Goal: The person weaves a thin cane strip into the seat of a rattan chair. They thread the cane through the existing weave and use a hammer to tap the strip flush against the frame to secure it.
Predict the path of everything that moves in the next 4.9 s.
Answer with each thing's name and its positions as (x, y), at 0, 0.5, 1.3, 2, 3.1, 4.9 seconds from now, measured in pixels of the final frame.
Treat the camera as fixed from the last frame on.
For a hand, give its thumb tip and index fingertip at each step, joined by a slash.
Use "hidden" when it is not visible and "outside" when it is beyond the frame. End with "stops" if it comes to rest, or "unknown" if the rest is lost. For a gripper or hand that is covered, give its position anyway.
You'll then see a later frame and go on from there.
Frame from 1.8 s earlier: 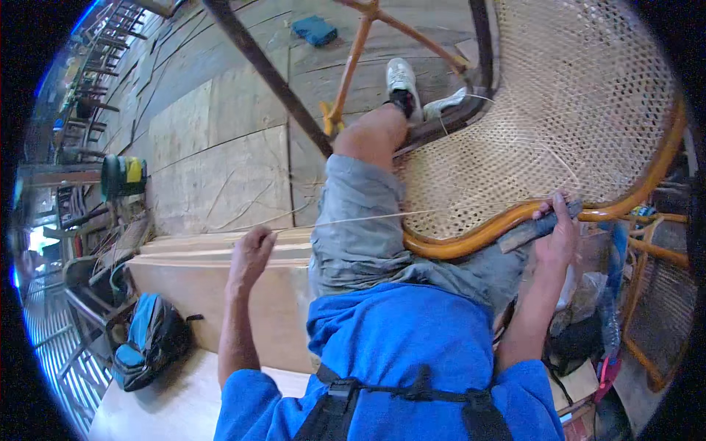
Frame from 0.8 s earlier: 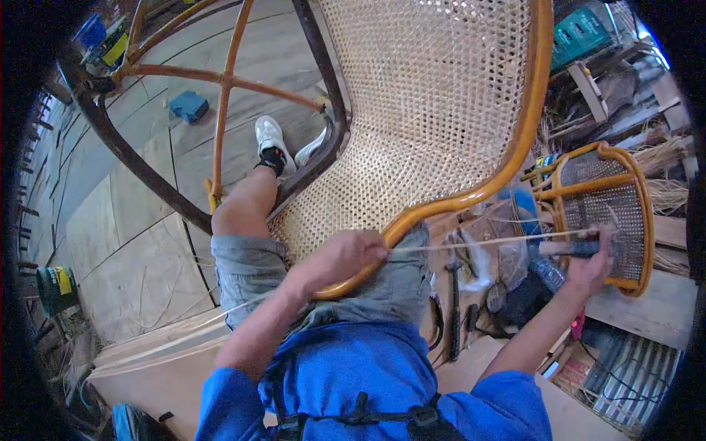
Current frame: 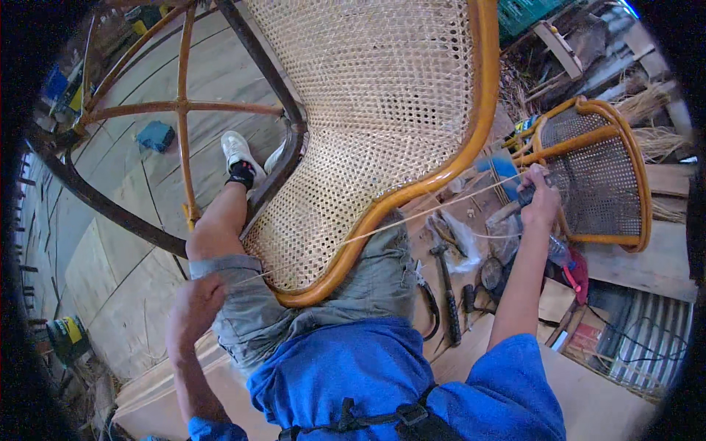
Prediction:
thin cane strip: (441, 206) (474, 170) (365, 243) (370, 268) (401, 239) (374, 272)
knife with dark wrapped handle: (516, 205) (565, 183) (372, 320) (370, 327) (380, 303) hidden
left hand: (223, 291)/(219, 293) (197, 275)/(206, 278) (332, 287)/(331, 285) (317, 320)/(314, 316) (341, 306)/(329, 284) (331, 302)/(325, 305)
right hand: (534, 166)/(534, 168) (589, 142)/(576, 148) (349, 295)/(340, 282) (347, 299)/(341, 293) (375, 282)/(369, 266) (616, 130)/(623, 128)

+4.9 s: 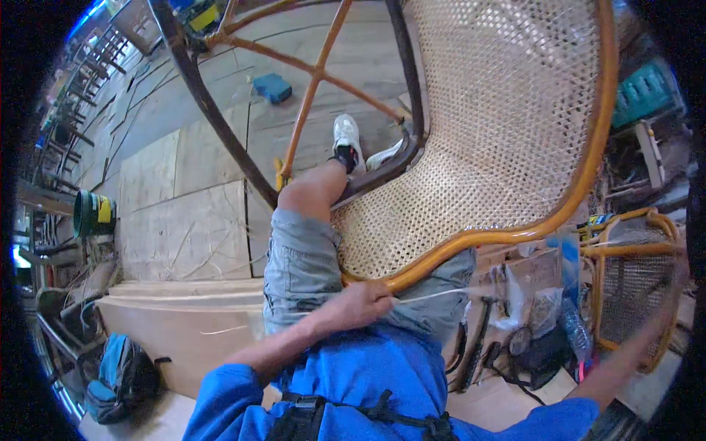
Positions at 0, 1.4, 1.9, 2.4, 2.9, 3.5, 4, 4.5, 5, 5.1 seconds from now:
thin cane strip: (436, 294) (313, 311) (436, 291) (426, 301) (372, 284) (421, 291) (408, 305) (393, 308) (427, 303) (419, 308)
knife with dark wrapped handle: hidden (429, 320) (410, 331) (397, 339) (432, 336) (395, 327) (385, 340) (416, 332) (405, 337) (400, 339)
left hand: (394, 301)/(385, 302) (409, 297)/(406, 294) (392, 309)/(389, 308) (329, 337)/(328, 337) (319, 318)/(320, 319) (373, 315)/(371, 313) (329, 343)/(335, 339) (300, 330)/(301, 312) (361, 330)/(359, 328) (342, 339)/(340, 337)
right hand: (670, 252)/(676, 252) (427, 297)/(424, 284) (404, 311)/(400, 303) (390, 318)/(385, 316) (438, 302)/(427, 294) (384, 319)/(382, 310) (377, 327)/(371, 321) (410, 308)/(405, 306) (397, 318)/(392, 314) (396, 317)/(390, 313)

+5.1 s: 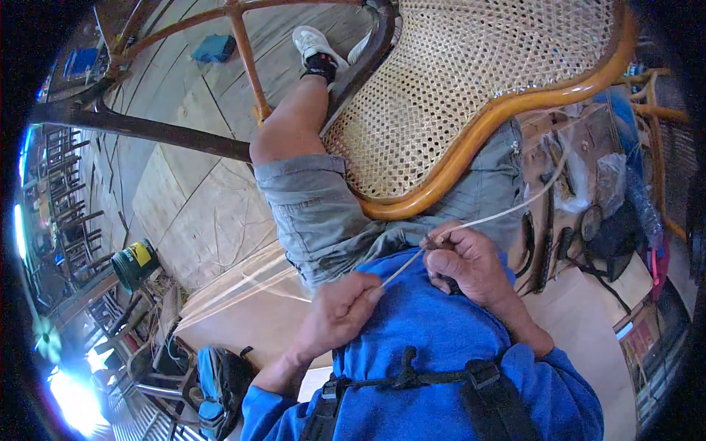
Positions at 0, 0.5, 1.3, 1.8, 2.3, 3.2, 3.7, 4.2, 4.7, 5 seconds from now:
thin cane strip: (463, 226) (436, 229) (422, 245) (441, 221) (454, 221) (451, 214) (451, 226) (455, 201) (416, 234) (404, 237)
knife with dark wrapped handle: (447, 277) (472, 258) (462, 266) (467, 256) (443, 275) (428, 262) (432, 270) (446, 251) (454, 257) (460, 248)
left hand: (378, 293)/(376, 289) (370, 272)/(363, 247) (323, 318)/(325, 320) (404, 253)/(403, 253) (395, 271)/(394, 265) (396, 257)/(396, 249) (371, 298)/(371, 292) (381, 267)/(382, 265) (317, 325)/(318, 324) (270, 341)/(271, 339)
right hand: (435, 252)/(427, 243) (459, 223)/(453, 217) (450, 229)/(444, 229) (452, 227)/(449, 220) (425, 256)/(422, 245) (417, 262)/(415, 238) (421, 260)/(415, 246) (426, 242)/(420, 225) (435, 231)/(425, 226) (448, 214)/(438, 213)

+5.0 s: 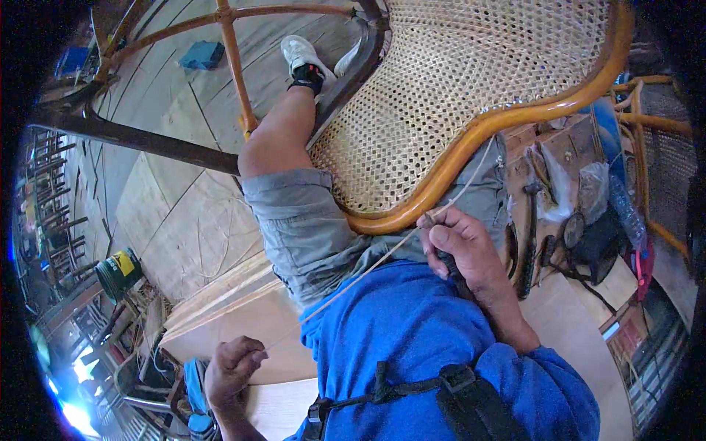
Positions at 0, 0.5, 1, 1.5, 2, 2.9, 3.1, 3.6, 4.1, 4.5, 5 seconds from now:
thin cane strip: (392, 251) (444, 212) (439, 231) (400, 259) (440, 221) (400, 243) (399, 239) (441, 224) (402, 254) (387, 244) (449, 205)
knife with dark wrapped handle: (447, 261) (430, 270) (440, 282) (449, 276) (430, 272) (462, 251) (455, 255) (432, 278) (450, 269) (467, 247) (442, 263)
left hand: (261, 356)/(261, 354) (375, 257)/(372, 242) (372, 302)/(371, 295) (289, 346)/(290, 341) (406, 254)/(402, 250) (235, 346)/(235, 350) (221, 321)/(220, 319) (399, 264)/(395, 264) (332, 322)/(331, 320) (233, 329)/(236, 336) (410, 244)/(402, 236)
right hand: (434, 229)/(424, 227) (414, 256)/(411, 247) (425, 260)/(420, 258) (436, 239)/(430, 242) (423, 250)/(418, 248) (456, 214)/(448, 222) (447, 221)/(437, 220) (421, 257)/(413, 250) (435, 232)/(427, 240) (457, 212)/(446, 216) (427, 239)/(419, 230)

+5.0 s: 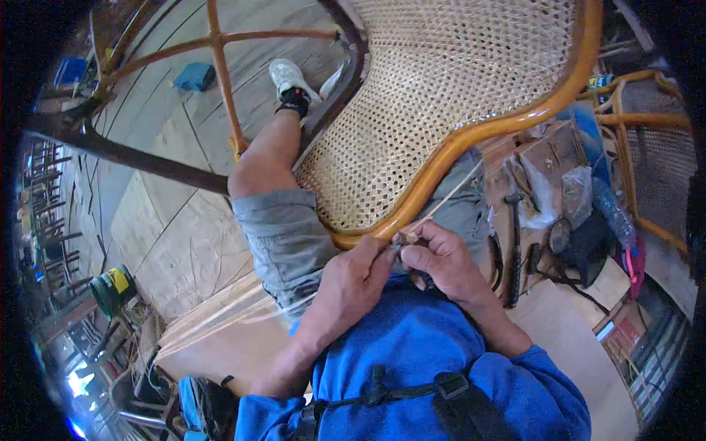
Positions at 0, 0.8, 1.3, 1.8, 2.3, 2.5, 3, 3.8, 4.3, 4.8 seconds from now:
thin cane strip: (425, 218) (378, 261) (419, 226) (355, 289) (208, 181) (241, 311) (285, 295) (256, 217) (262, 254) (270, 287)
knife with dark wrapped handle: (419, 273) (446, 264) (417, 278) (436, 275) (369, 233) (325, 270) (338, 276) (429, 229) (631, 201) hidden
left hand: (389, 256)/(381, 250) (279, 336)/(279, 336) (389, 268)/(386, 257) (315, 329)/(315, 323) (171, 251)/(162, 238) (213, 262)/(204, 252) (247, 298)/(252, 287) (391, 250)/(378, 235) (188, 257)/(189, 263) (257, 214)/(272, 207)
right hand: (404, 251)/(397, 243) (434, 222)/(428, 229) (402, 257)/(403, 251) (423, 240)/(415, 243) (334, 194)/(338, 201) (277, 236)/(285, 252) (301, 230)/(296, 224) (404, 194)/(417, 190) unknown

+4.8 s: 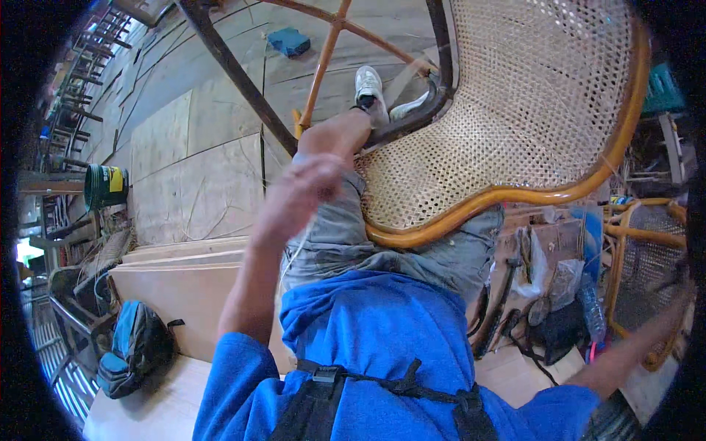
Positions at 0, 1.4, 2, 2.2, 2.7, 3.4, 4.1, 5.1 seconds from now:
thin cane strip: (303, 237) (405, 243) (469, 215) (473, 216) (477, 232) (401, 267) (400, 229) (407, 228)
knife with dark wrapped handle: (675, 278) (431, 270) (423, 283) (431, 280) (500, 268) (427, 271) (388, 264) (387, 272)
left hand: (327, 171)/(337, 174) (385, 253)/(384, 256) (339, 287)/(340, 285) (314, 296)/(315, 294) (318, 288)/(319, 286) (383, 257)/(381, 264) (366, 257)/(361, 260) (357, 277)/(354, 279)
right hand: (677, 241)/(670, 235) (413, 248)/(411, 242) (411, 256)/(403, 253) (421, 250)/(414, 249) (487, 240)/(481, 232) (425, 241)/(417, 236) (385, 252)/(381, 247) (375, 266)/(370, 256)

